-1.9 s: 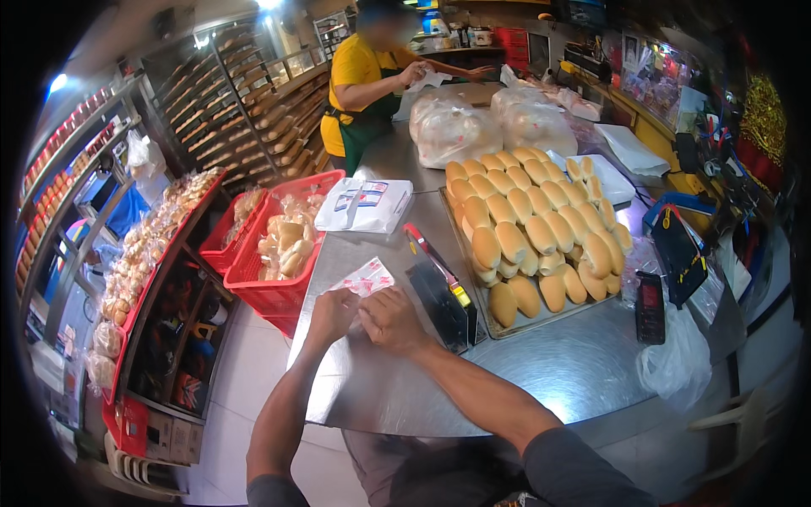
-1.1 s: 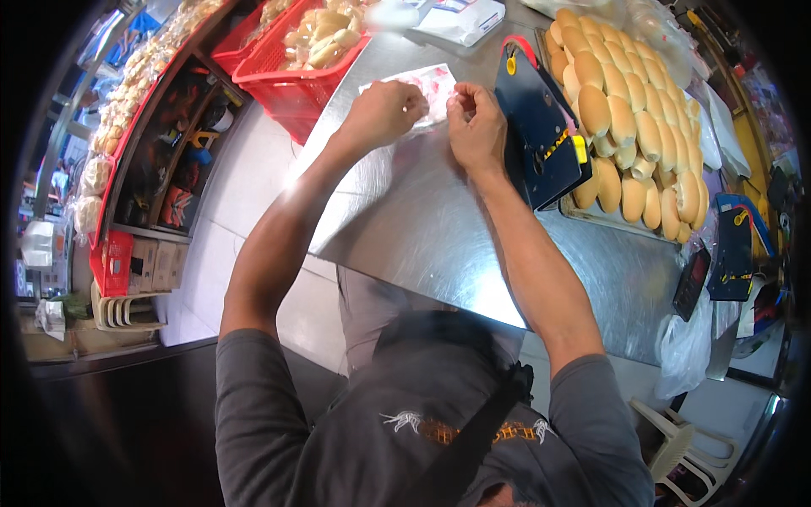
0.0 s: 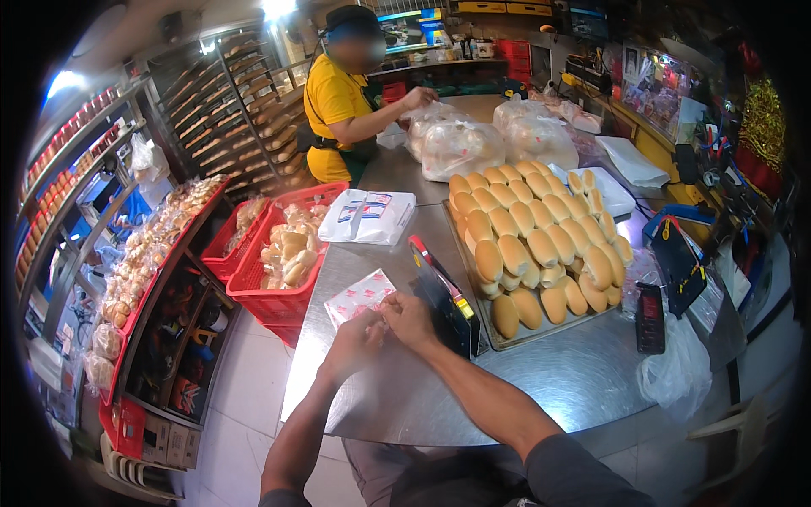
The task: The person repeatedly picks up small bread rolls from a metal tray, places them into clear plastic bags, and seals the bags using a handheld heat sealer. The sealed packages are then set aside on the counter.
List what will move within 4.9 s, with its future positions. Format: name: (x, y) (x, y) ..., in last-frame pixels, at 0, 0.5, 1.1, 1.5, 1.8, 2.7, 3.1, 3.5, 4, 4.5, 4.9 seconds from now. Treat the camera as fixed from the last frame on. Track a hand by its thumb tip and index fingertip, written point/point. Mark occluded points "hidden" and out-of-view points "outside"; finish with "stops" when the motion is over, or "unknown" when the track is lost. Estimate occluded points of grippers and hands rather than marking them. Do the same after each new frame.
clear plastic bag: hidden hidden (359, 311) (371, 327) (344, 319) (369, 364) (395, 367) (398, 369) (436, 385) (430, 387) (424, 380)
left hand: (378, 327)/(381, 320) (380, 334)/(376, 324) (357, 305)/(350, 305) (403, 339)/(397, 339) (316, 324)/(318, 330) (399, 378)/(397, 387) (381, 380)/(375, 376) (369, 379)/(387, 371) (406, 400)/(419, 389) (402, 391)/(410, 379) (397, 387)/(404, 366)
right hand: (382, 303)/(384, 302) (379, 308)/(380, 307) (355, 341)/(354, 330) (367, 345)/(366, 324) (371, 349)/(370, 326) (387, 402)/(386, 372) (428, 370)/(428, 371) (423, 393)/(428, 389) (499, 329)/(511, 292) (507, 323)/(502, 297) (517, 334)/(509, 301)

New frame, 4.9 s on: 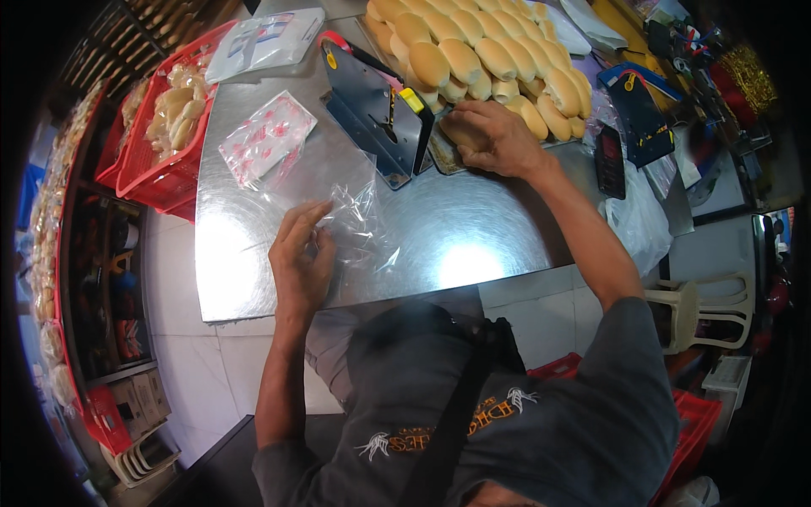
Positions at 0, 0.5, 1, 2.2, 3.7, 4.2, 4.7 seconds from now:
clear plastic bag: (355, 215) (350, 215) (375, 195) (328, 220) (349, 231) (358, 230) (345, 248)
pair of bread rolls: (464, 131) (457, 120) (478, 205) (381, 226) (367, 239) (378, 235) hidden
pair of bread rolls: (570, 93) (570, 93) (570, 93) (570, 93) (575, 93) (583, 120) (406, 242)
left hand: (322, 232)/(327, 201) (317, 231)/(322, 201) (357, 217)/(369, 166) (368, 277)/(383, 191) (355, 236)/(343, 232) (365, 233)/(357, 205) (370, 238)/(364, 200)
right hand: (462, 152)/(451, 113) (447, 128)/(457, 113) (478, 234)/(460, 177) (364, 244)/(376, 210) (566, 104)/(562, 79) (593, 141)/(568, 105) (405, 271)/(389, 217)

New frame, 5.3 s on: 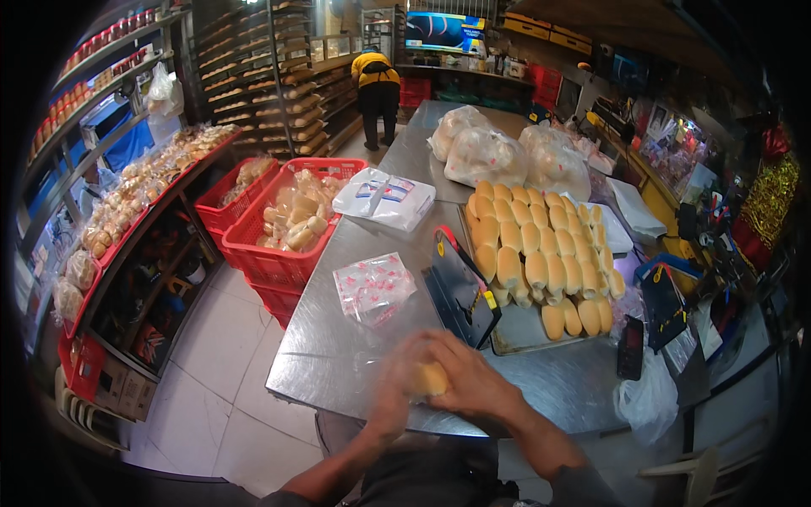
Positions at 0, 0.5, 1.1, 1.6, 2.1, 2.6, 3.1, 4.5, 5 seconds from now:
clear plastic bag: (408, 378) (396, 371) (408, 385) (414, 378) (416, 364) (410, 350) (419, 358) (420, 366) (426, 361)
bread roll: hidden hidden hidden hidden hidden hidden hidden (510, 249) (526, 342)
bread roll: hidden hidden hidden hidden hidden hidden hidden (496, 248) (504, 337)
left hand: (401, 362)/(416, 335) (371, 355)/(397, 337) (382, 357)/(393, 338) (408, 372)/(406, 342) (408, 345)/(416, 327) (372, 312)/(387, 295) (374, 330)/(387, 318) (393, 356)/(410, 333) (401, 356)/(418, 337)
right hand: (426, 392)/(420, 354) (374, 358)/(388, 341) (414, 402)/(398, 368) (421, 401)/(416, 388) (437, 382)/(441, 374) (450, 345)/(450, 333) (452, 344)/(450, 337) (489, 241)/(484, 231) (507, 361)/(523, 323)

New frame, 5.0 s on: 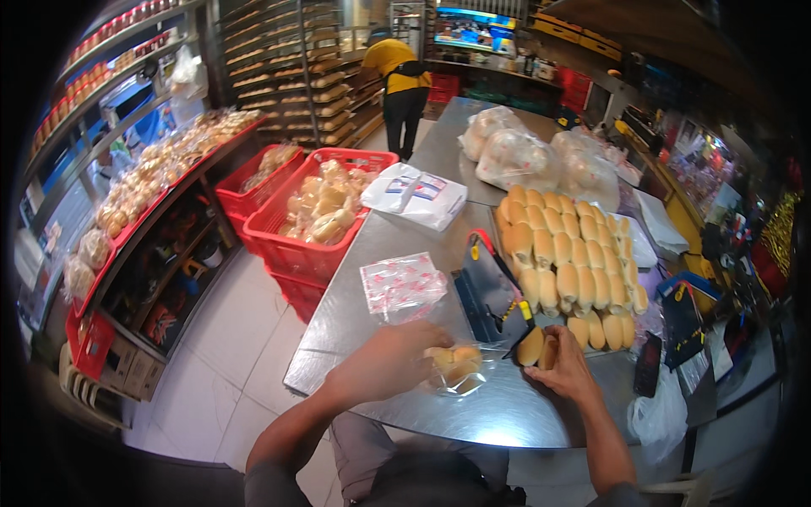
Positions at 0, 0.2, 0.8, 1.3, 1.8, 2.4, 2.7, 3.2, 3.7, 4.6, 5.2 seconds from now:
clear plastic bag: (455, 368) (458, 367) (453, 358) (450, 364) (446, 360) (471, 365) (469, 374) (464, 384) (458, 388) (439, 369) (451, 392)
bread roll: (549, 351) (547, 352) (548, 367) (470, 342) (449, 348) (475, 360) hidden hidden hidden hidden hidden
left hand: (429, 361)/(449, 343) (427, 364)/(448, 343) (421, 360)/(439, 325) (426, 370)/(443, 320) (454, 398)/(442, 314) (460, 352)/(468, 346) (464, 360)/(477, 353) (477, 385)/(484, 359) (475, 378)/(485, 347) (378, 323)/(427, 327) (391, 335)/(435, 339)
right hand: (529, 369)/(548, 332) (529, 365)/(548, 342) (539, 384)/(554, 346) (481, 376)/(485, 326) (450, 366)/(451, 330) (481, 345)/(486, 334) (481, 360)/(480, 351) (469, 377)/(458, 364) (461, 359)/(454, 348) (471, 406)/(484, 352) (468, 425)/(469, 372)

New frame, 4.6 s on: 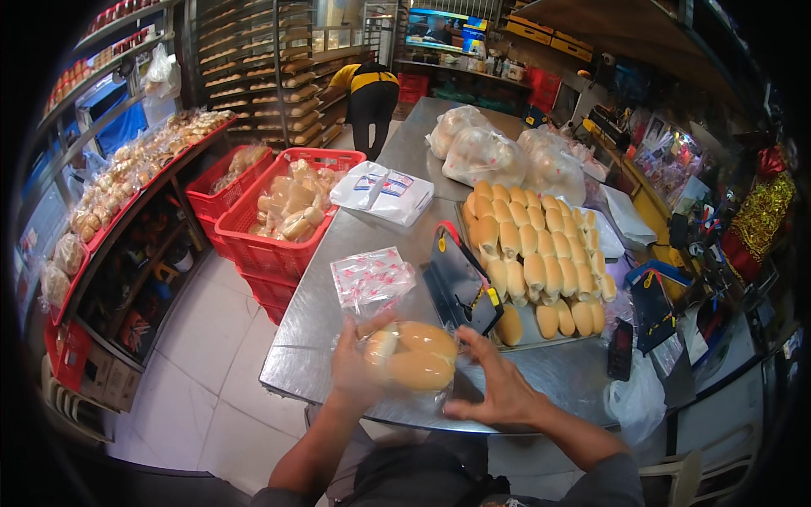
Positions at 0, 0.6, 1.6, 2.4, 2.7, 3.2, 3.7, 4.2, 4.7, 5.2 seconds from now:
clear plastic bag: (412, 359) (425, 380) (407, 478) (485, 295) (418, 321) (374, 323) (251, 226) stops
left hand: (350, 316)/(398, 318) (363, 328)/(407, 330) (440, 448)/(461, 450) (471, 315)/(461, 286) (460, 329)/(453, 309) (402, 353)/(418, 317) (389, 329)/(396, 305) (379, 321)/(386, 307) (382, 314)/(387, 295) (381, 307)/(373, 292)
right hand: (446, 394)/(455, 341) (445, 413)/(441, 359) (443, 469)/(416, 439) (499, 285)/(504, 283) (498, 320)/(492, 311) (513, 340)/(512, 336) (448, 384)/(447, 375) (400, 284)/(402, 278) stops

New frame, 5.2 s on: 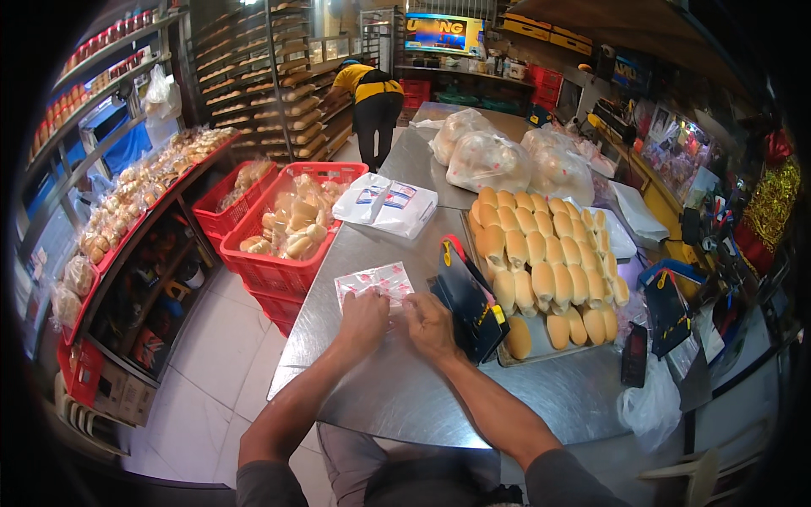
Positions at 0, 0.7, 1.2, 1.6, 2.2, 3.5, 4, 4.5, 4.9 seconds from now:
clear plastic bag: (384, 304) (384, 309) (378, 334) (412, 352) (418, 359) (431, 396) stops
pair of bread rolls: (553, 283) (553, 283) (553, 283) (553, 283) (553, 283) (551, 284) (547, 263) (555, 254) (547, 280)
left hand: (388, 322)/(380, 307) (409, 333)/(403, 327) (377, 342)/(373, 344) (426, 369)/(420, 376) (403, 382)/(416, 377) (394, 402)/(408, 376) stops
right hand: (406, 305)/(408, 300) (387, 341)/(385, 318) (421, 384)/(425, 353) (442, 373)/(439, 373) (442, 374)/(450, 369) (536, 307)/(543, 266) (551, 282)/(541, 253) (556, 268)/(547, 250) (543, 295)/(541, 261)

